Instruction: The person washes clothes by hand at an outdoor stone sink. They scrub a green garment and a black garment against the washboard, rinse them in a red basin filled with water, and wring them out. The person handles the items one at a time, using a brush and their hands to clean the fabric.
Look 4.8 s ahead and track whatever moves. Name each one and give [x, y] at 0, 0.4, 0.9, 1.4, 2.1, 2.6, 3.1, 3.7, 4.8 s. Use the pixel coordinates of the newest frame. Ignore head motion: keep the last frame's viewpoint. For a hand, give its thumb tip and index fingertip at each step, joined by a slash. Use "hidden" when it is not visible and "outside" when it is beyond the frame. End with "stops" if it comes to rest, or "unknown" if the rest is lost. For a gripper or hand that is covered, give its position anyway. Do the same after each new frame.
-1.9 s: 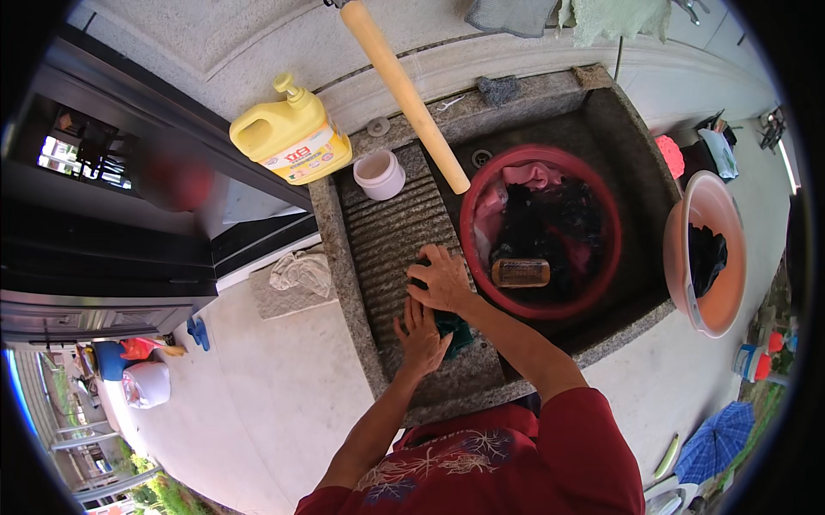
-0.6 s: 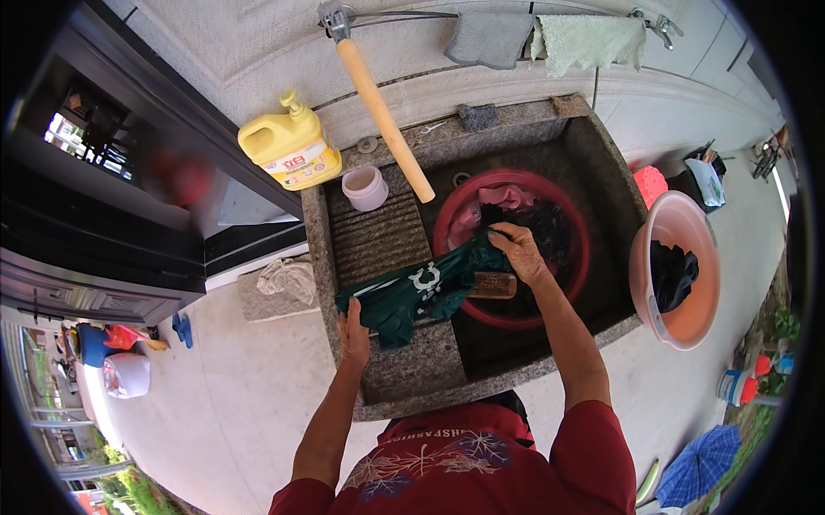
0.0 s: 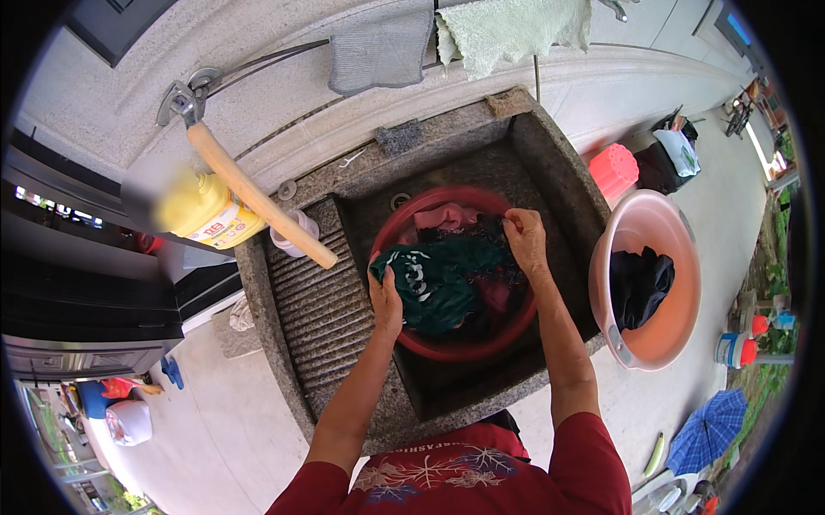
green garment with white print: [436, 281] [433, 301] [413, 270] [439, 295] [426, 303] [426, 298] [422, 295] [426, 296] [448, 275]
left hand: [385, 266]/[382, 257] [413, 297]/[413, 280] [382, 260]/[413, 250] [410, 269]/[422, 264] [412, 283]/[421, 282] [416, 283]/[401, 269] [380, 280]/[407, 278] [410, 310]/[407, 298] [433, 258]/[425, 225]
right hand: [506, 222]/[508, 215] [445, 269]/[444, 252] [409, 290]/[410, 278] [387, 267]/[404, 278] [429, 250]/[434, 246] [437, 279]/[437, 258] [366, 326]/[373, 312] [433, 291]/[438, 251] [444, 269]/[446, 219]

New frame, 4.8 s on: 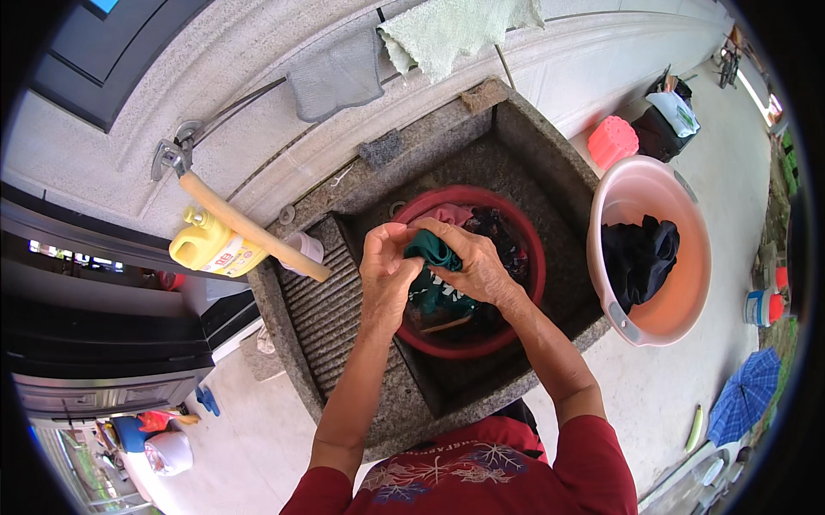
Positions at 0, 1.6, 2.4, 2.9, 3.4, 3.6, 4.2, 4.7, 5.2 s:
green garment with white print: [434, 273] [470, 293] [446, 305] [451, 309] [423, 305] [437, 289] [443, 291] [445, 262] [415, 246]
left hand: [416, 259]/[404, 228] [425, 294]/[430, 295] [489, 304]/[507, 304] [437, 290]/[432, 278] [404, 278]/[414, 265] [407, 273]/[418, 270] [438, 309]/[425, 286] [411, 268]/[426, 283] [402, 273]/[409, 269]
right hand: [433, 268]/[423, 220] [480, 248]/[501, 242] [452, 261]/[454, 260] [446, 270]/[459, 257] [374, 316]/[389, 300] [382, 269]/[396, 259] [456, 273]/[467, 259] [456, 244]/[448, 237] [423, 207]/[418, 204]

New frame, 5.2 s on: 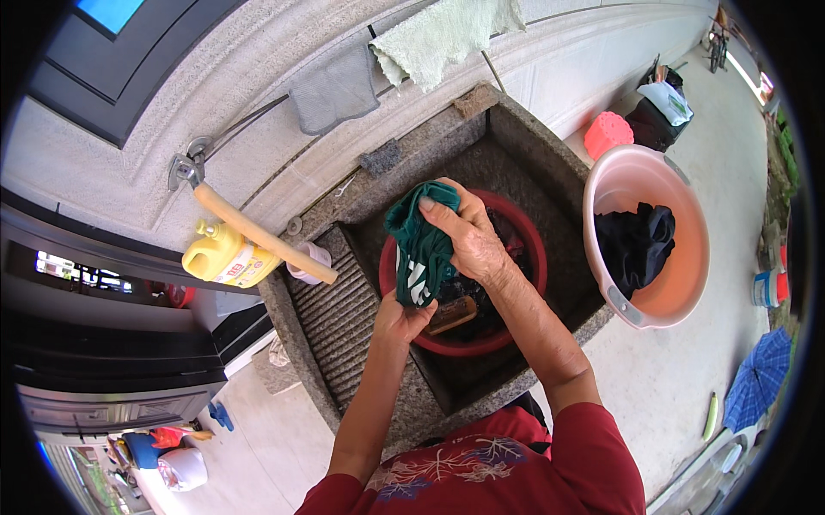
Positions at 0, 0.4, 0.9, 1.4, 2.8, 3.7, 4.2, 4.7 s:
green garment with white print: [419, 245] [430, 268] [444, 282] [422, 283] [447, 287] [424, 319] [445, 296] [448, 287]
left hand: [408, 273]/[415, 269] [393, 263]/[434, 258] [459, 313]/[426, 270] [409, 301]/[427, 307] [464, 305]/[443, 307] [405, 314]/[432, 269] [469, 311]/[459, 304] [472, 305]/[457, 296]
right hand: [423, 205]/[418, 202] [470, 231]/[439, 229] [445, 243]/[448, 236] [472, 204]/[453, 194] [430, 268]/[437, 265] [425, 289]/[417, 275] [424, 274]/[426, 271] [424, 279]/[430, 270]

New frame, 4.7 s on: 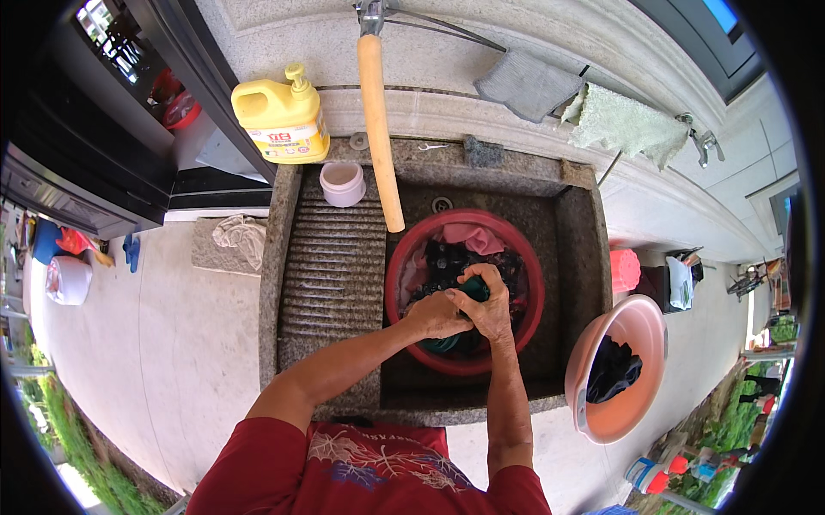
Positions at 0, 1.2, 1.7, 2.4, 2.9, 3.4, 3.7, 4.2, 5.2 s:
green garment with white print: [467, 301] [451, 300] [493, 277] [467, 318] [452, 326] [449, 323] [443, 310] [438, 324] [352, 346]
left hand: [474, 329]/[460, 311] [413, 251]/[432, 256] [498, 399]/[481, 355] [484, 316]/[493, 295] [455, 364]/[466, 318] [447, 348]/[437, 315] [450, 331]/[434, 301] [438, 331]/[445, 328] [360, 344]/[338, 340]
right hand: [458, 283]/[469, 279] [487, 286]/[487, 283] [466, 246]/[461, 248] [467, 264]/[466, 265] [467, 278]/[467, 281] [448, 287]/[452, 286] [450, 280]/[455, 279] [456, 300]/[459, 299] [373, 291]/[371, 291]

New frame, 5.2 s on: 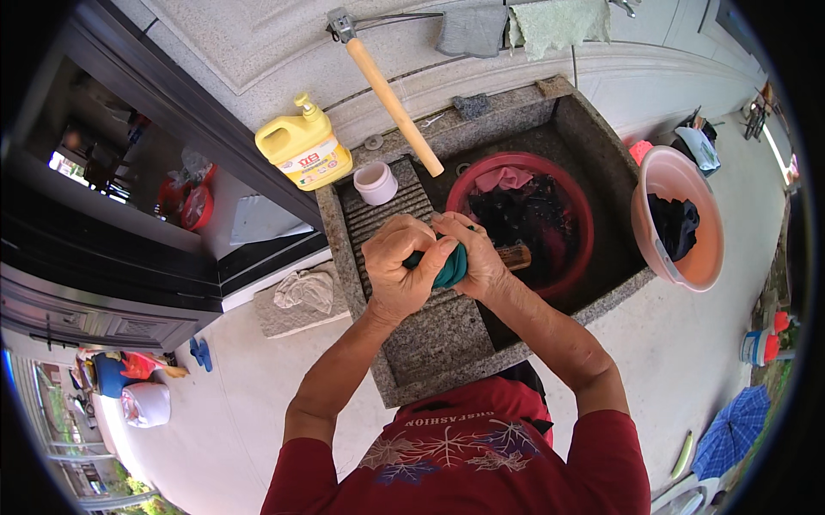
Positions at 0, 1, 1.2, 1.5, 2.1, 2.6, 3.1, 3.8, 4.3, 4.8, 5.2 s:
green garment with white print: [446, 264] [501, 191] [526, 190] [571, 229] [635, 177] [560, 119] [642, 111] [658, 188] [665, 189] stops
black garment: [508, 216] [508, 216] [508, 216] [508, 216] [508, 216] [508, 216] [508, 216] [508, 216] [508, 216] [496, 229] [516, 219]
wooden scrub brush: [511, 257] [511, 257] [511, 257] [511, 257] [511, 257] [511, 257] [511, 257] [511, 257] [503, 263] [487, 272] [507, 275]
left hand: [452, 239]/[433, 250] [485, 163]/[482, 179] [517, 205]/[500, 188] [530, 222]/[554, 245] [640, 207]/[611, 158] [518, 81]/[523, 70] [619, 50]/[600, 41] [528, 223]/[523, 224] [495, 272]/[487, 259] [505, 301]/[503, 277] [513, 302]/[508, 296]
right hand: [442, 218]/[441, 222] [500, 163]/[498, 165] [526, 176]/[518, 154] [586, 185]/[580, 176] [647, 152]/[636, 142] [638, 145]/[626, 124] [637, 136]/[629, 111] [670, 206]/[658, 174] [576, 191]/[560, 175] [502, 259]/[494, 240] [530, 205]/[526, 200]

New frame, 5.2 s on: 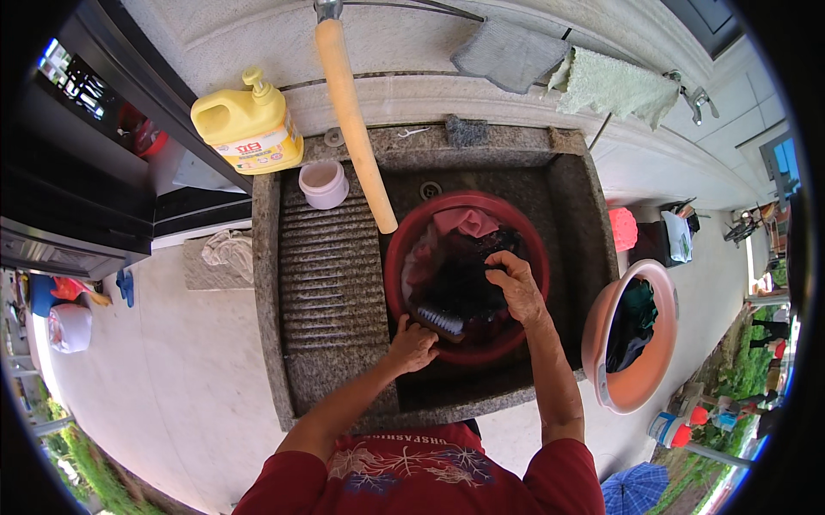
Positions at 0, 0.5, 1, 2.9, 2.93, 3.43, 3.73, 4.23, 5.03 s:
black garment: [467, 281] [495, 283] [452, 275] [349, 315] [325, 325] [327, 313] [343, 315] [352, 320] [340, 317]
left hand: [435, 351]/[432, 342] [447, 280]/[442, 272] [429, 302]/[418, 277] [208, 324]/[211, 279] [215, 334]/[220, 291] [363, 358]/[351, 334] [360, 363]/[346, 333] [375, 351]/[332, 305] [369, 342]/[328, 303]
right hand: [487, 276]/[485, 267] [546, 262]/[546, 244] [472, 293]/[472, 272] [465, 313]/[448, 275] [443, 326]/[419, 296] [322, 282]/[324, 261] [347, 254]/[345, 243] [326, 261]/[322, 254] [338, 320]/[339, 309]

